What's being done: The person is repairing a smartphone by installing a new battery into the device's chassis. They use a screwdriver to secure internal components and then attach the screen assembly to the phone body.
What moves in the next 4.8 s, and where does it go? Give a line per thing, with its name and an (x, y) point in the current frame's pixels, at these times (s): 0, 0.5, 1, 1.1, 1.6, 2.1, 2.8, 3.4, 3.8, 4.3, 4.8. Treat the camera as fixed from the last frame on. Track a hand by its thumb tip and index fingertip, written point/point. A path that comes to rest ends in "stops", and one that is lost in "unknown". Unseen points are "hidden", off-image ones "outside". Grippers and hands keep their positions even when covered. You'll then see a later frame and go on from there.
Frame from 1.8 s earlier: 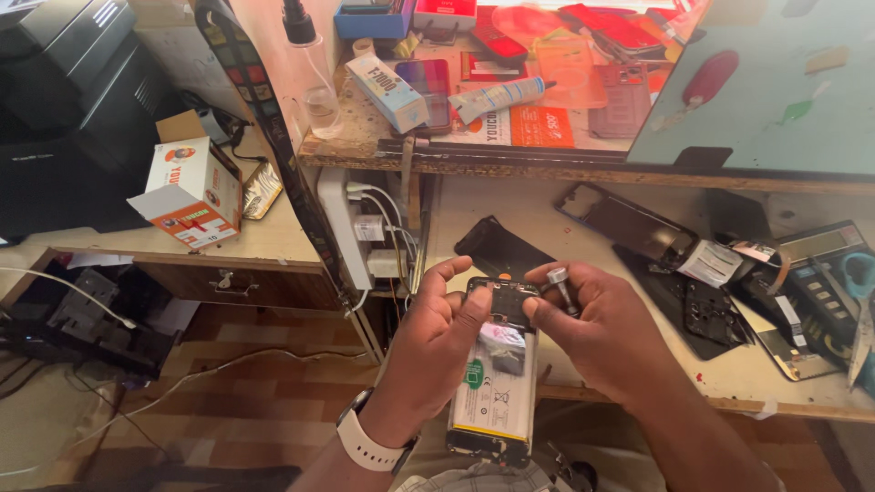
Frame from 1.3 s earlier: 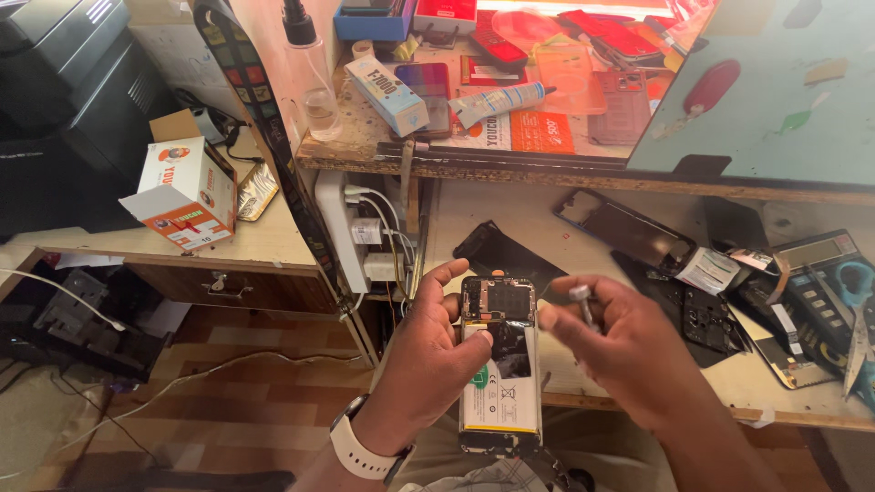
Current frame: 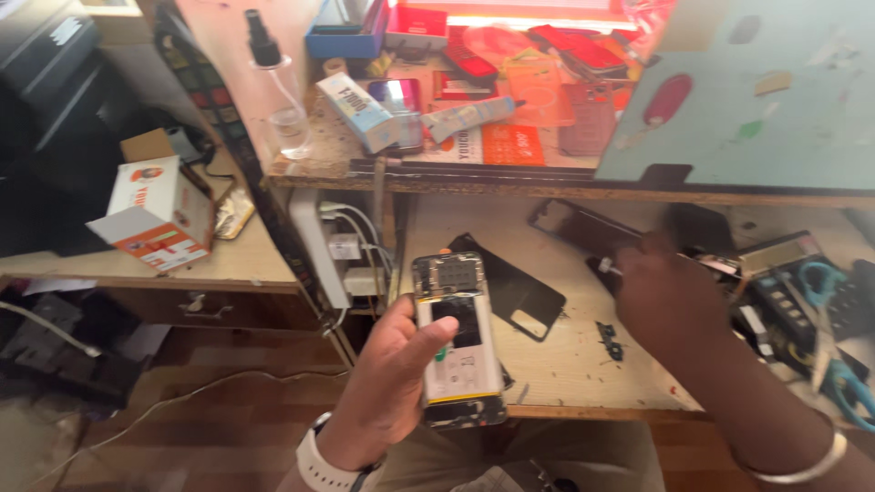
opened smartphone body with battery: (458, 340) (464, 332) (442, 332) (460, 333) (462, 322) (465, 337) (470, 341) (493, 397) (482, 395) stops
blue-edged phone frame with grey panel: (591, 235) (579, 266) (487, 315) (464, 329) (466, 316) (467, 333) (473, 339) (492, 396) (482, 396) stops
silver precision screwdriver: (611, 268) (713, 329) (594, 363) (568, 370) (578, 349) (573, 369) (575, 380) (544, 286) (559, 275) (528, 326) (629, 272)
left hand: (446, 323)/(458, 302) (447, 337)/(459, 297) (400, 307)/(444, 310) (398, 300)/(444, 308) (435, 314)/(455, 304) (440, 334)/(462, 306) (432, 319)/(464, 323) (470, 354)/(487, 374) (453, 337)/(483, 358) (467, 338)/(475, 373) (464, 335)/(480, 368)
right hand: (631, 278)/(628, 274) (663, 323)/(666, 312) (553, 369)/(543, 367) (530, 371)/(527, 376) (536, 355)/(539, 358) (520, 384)/(524, 373) (530, 381)/(535, 380) (493, 299)/(519, 320) (529, 275)/(526, 310) (512, 333)/(497, 315) (589, 304)/(597, 300)

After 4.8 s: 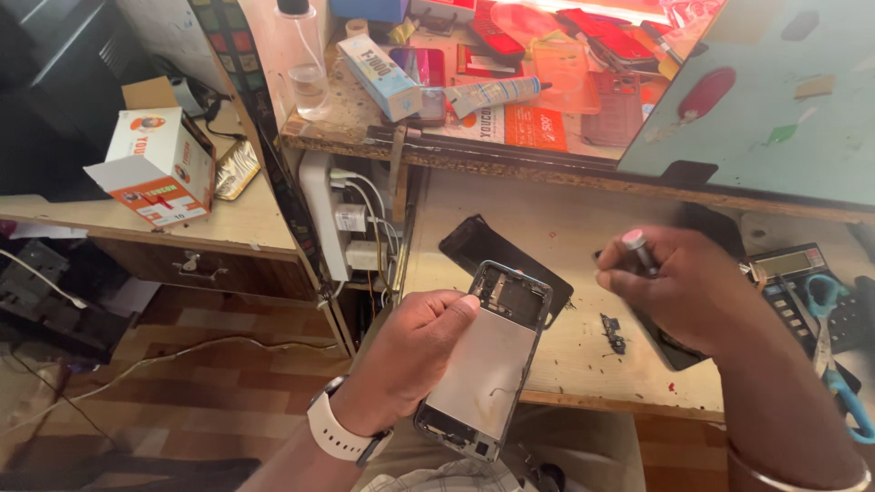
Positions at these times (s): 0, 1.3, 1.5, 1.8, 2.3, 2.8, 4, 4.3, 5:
silver precision screwdriver: (640, 253) (520, 251) (579, 272) (574, 284) (574, 289) (552, 280) (556, 286) (542, 287) (562, 295)
left hand: (472, 300)/(484, 335) (474, 303)/(458, 345) (462, 297)/(457, 340) (463, 294)/(462, 335) (463, 296)/(461, 338) (471, 303)/(480, 332) (476, 297)/(466, 338) (476, 302)/(481, 329) (476, 304)/(472, 342)
right hand: (597, 281)/(605, 279) (489, 265)/(514, 290) (541, 286)/(559, 315) (552, 287)/(547, 322) (543, 289)/(541, 310) (509, 301)/(528, 265) (522, 307)/(519, 281) (508, 313)/(507, 297) (531, 315)/(535, 283)

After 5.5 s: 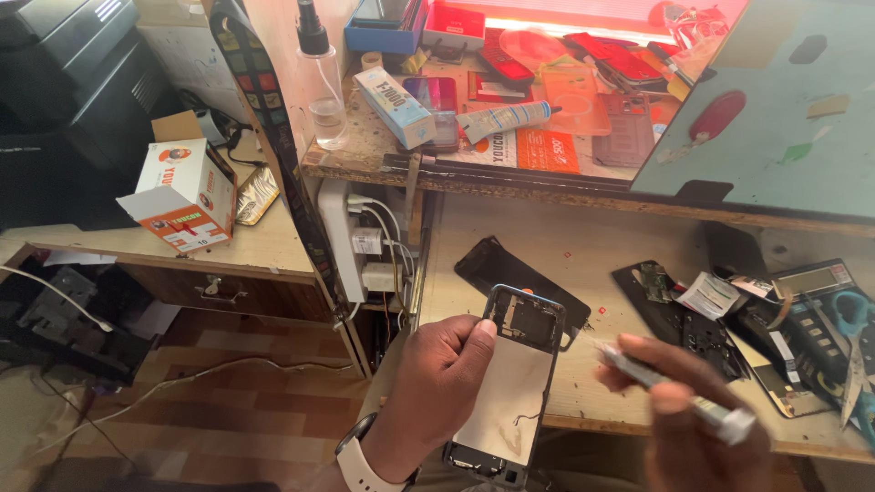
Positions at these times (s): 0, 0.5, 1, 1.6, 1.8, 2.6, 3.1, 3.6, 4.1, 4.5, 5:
opened smartphone body with battery: (507, 388) (502, 388) (504, 378) (478, 326) (476, 333) (488, 331) (489, 331) (493, 331) (505, 347) (512, 354) (512, 358)
blue-edged phone frame with grey panel: (507, 388) (502, 388) (504, 377) (513, 325) (521, 326) (553, 318) (491, 329) (495, 329) (505, 345) (512, 354) (512, 358)
silver precision screwdriver: (670, 391) (561, 373) (625, 358) (571, 357) (590, 350) (618, 368) (558, 351) (560, 351) (536, 288) (548, 281) (551, 285)
left hand: (489, 325)/(477, 369) (494, 327)/(480, 369) (487, 318)/(482, 357) (482, 340)/(500, 313) (477, 341)/(495, 317) (440, 298)/(475, 301) (441, 299)/(480, 306) (454, 306)/(479, 311) (470, 320)/(485, 328) (483, 333)/(492, 337) (481, 332)/(490, 347)
right hand: (671, 382)/(640, 359) (531, 384)/(533, 360) (541, 366)/(598, 336) (495, 383)/(567, 327) (505, 380)/(577, 325) (533, 387)/(614, 337) (482, 396)/(543, 337) (472, 401)/(540, 341) (496, 296)/(531, 258) (510, 308)/(519, 262) (511, 311)/(515, 266)

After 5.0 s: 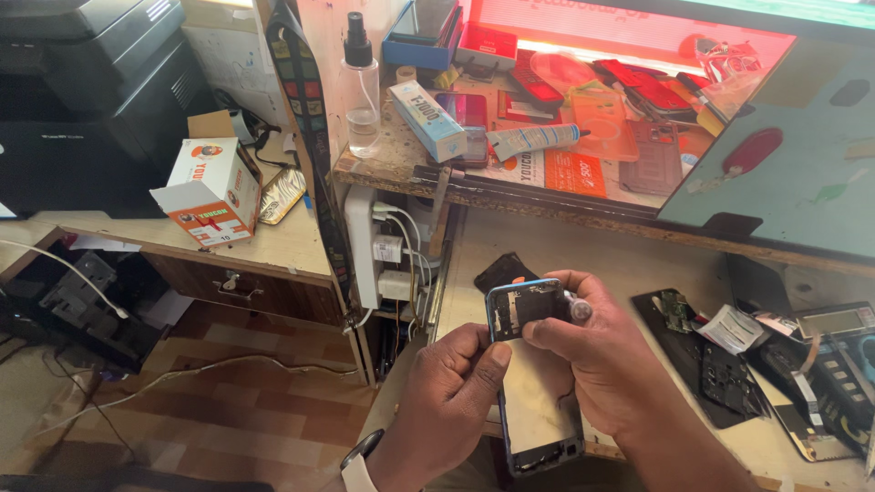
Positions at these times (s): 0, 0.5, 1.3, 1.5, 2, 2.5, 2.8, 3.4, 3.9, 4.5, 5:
opened smartphone body with battery: (535, 377) (535, 382) (537, 392) (535, 391) (539, 393) (539, 394) (537, 392) (537, 395) (541, 395) (545, 400) (545, 410)
blue-edged phone frame with grey panel: (535, 377) (535, 382) (537, 392) (535, 391) (539, 393) (539, 394) (537, 392) (537, 395) (541, 395) (545, 400) (545, 410)
silver precision screwdriver: (577, 306) (577, 304) (582, 304) (583, 309) (589, 314) (587, 301) (586, 304) (587, 306) (594, 318) (598, 315) (632, 309)
left hand: (505, 349)/(512, 365) (504, 349)/(514, 365) (508, 363)/(521, 362) (510, 360)/(522, 359) (511, 365)/(525, 365) (514, 363)/(522, 367) (511, 361)/(522, 364) (513, 364)/(526, 365) (517, 361)/(524, 368) (520, 370)/(528, 377) (508, 359)/(529, 376)
right hand: (535, 330)/(540, 284) (537, 333)/(540, 284) (536, 341)/(540, 289) (537, 340)/(540, 290) (543, 346)/(541, 296) (545, 344)/(545, 291) (545, 346)/(545, 291) (539, 346)/(543, 293) (549, 352)/(550, 298) (548, 350)/(556, 297) (581, 313)/(586, 291)

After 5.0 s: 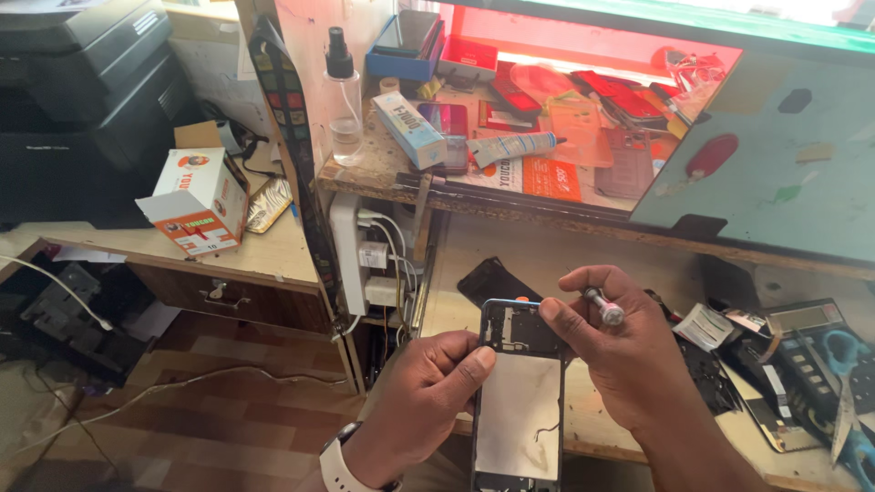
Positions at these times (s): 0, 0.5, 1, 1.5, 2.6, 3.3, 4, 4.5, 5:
opened smartphone body with battery: (521, 402) (510, 401) (514, 414) (504, 428) (500, 408) (505, 406) (545, 328) (517, 364) (508, 374)
blue-edged phone frame with grey panel: (521, 402) (510, 401) (514, 414) (504, 428) (500, 408) (505, 406) (545, 325) (511, 353) (503, 365)
silver precision screwdriver: (603, 306) (564, 283) (526, 288) (523, 301) (619, 335) (601, 353) (629, 315) (667, 325) (654, 328)
left hand: (486, 354)/(507, 371) (484, 343)/(499, 367) (489, 355)/(486, 388) (495, 346)/(503, 382) (476, 327)/(506, 353) (489, 333)/(511, 345) (577, 256)/(539, 280) (525, 283)/(537, 308) (521, 297)/(533, 324)
right hand: (556, 310)/(561, 290) (515, 305)/(539, 281) (487, 308)/(495, 295) (483, 323)/(487, 310) (594, 333)/(585, 323) (559, 356)/(567, 338) (581, 316)/(602, 296) (620, 326)/(640, 293) (613, 332)/(624, 301)

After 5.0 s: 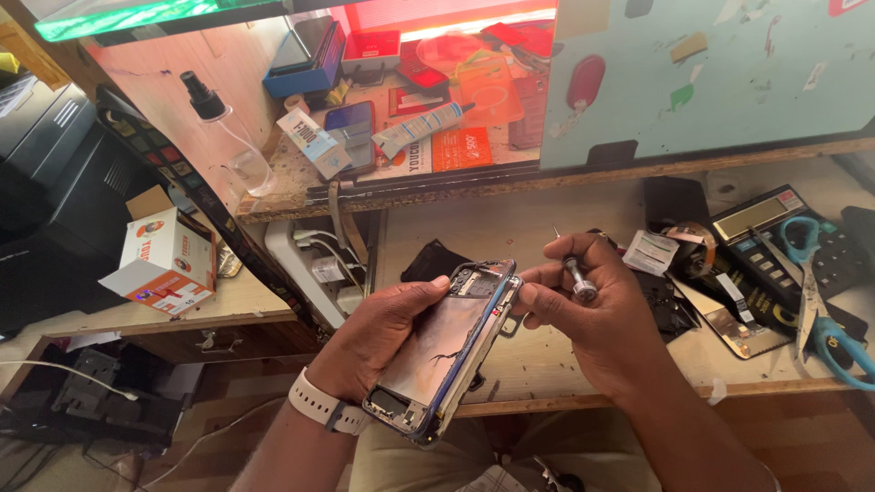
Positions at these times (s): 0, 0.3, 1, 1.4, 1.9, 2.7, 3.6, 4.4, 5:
opened smartphone body with battery: (446, 355) (447, 357) (458, 328) (462, 322) (464, 309) (466, 314) (493, 359) (502, 373) (499, 398)
blue-edged phone frame with grey panel: (439, 348) (444, 354) (458, 327) (463, 320) (465, 305) (468, 314) (493, 359) (502, 373) (499, 398)
silver precision screwdriver: (576, 275) (574, 281) (557, 362) (557, 376) (543, 372) (543, 336) (542, 297) (553, 246) (525, 240)
left hand: (441, 279)/(463, 301) (438, 278)/(464, 301) (414, 279)/(445, 294) (411, 276)/(441, 298) (407, 274)/(438, 279) (406, 275)/(439, 281) (440, 295)/(471, 315) (457, 303)/(482, 333) (478, 326)/(491, 364)
right hand: (535, 290)/(547, 256) (535, 294)/(546, 260) (506, 374)/(529, 349) (505, 397)/(529, 365) (472, 384)/(512, 347) (565, 357)/(544, 384) (539, 319)/(521, 343) (551, 277)/(542, 307) (512, 290)/(522, 304)

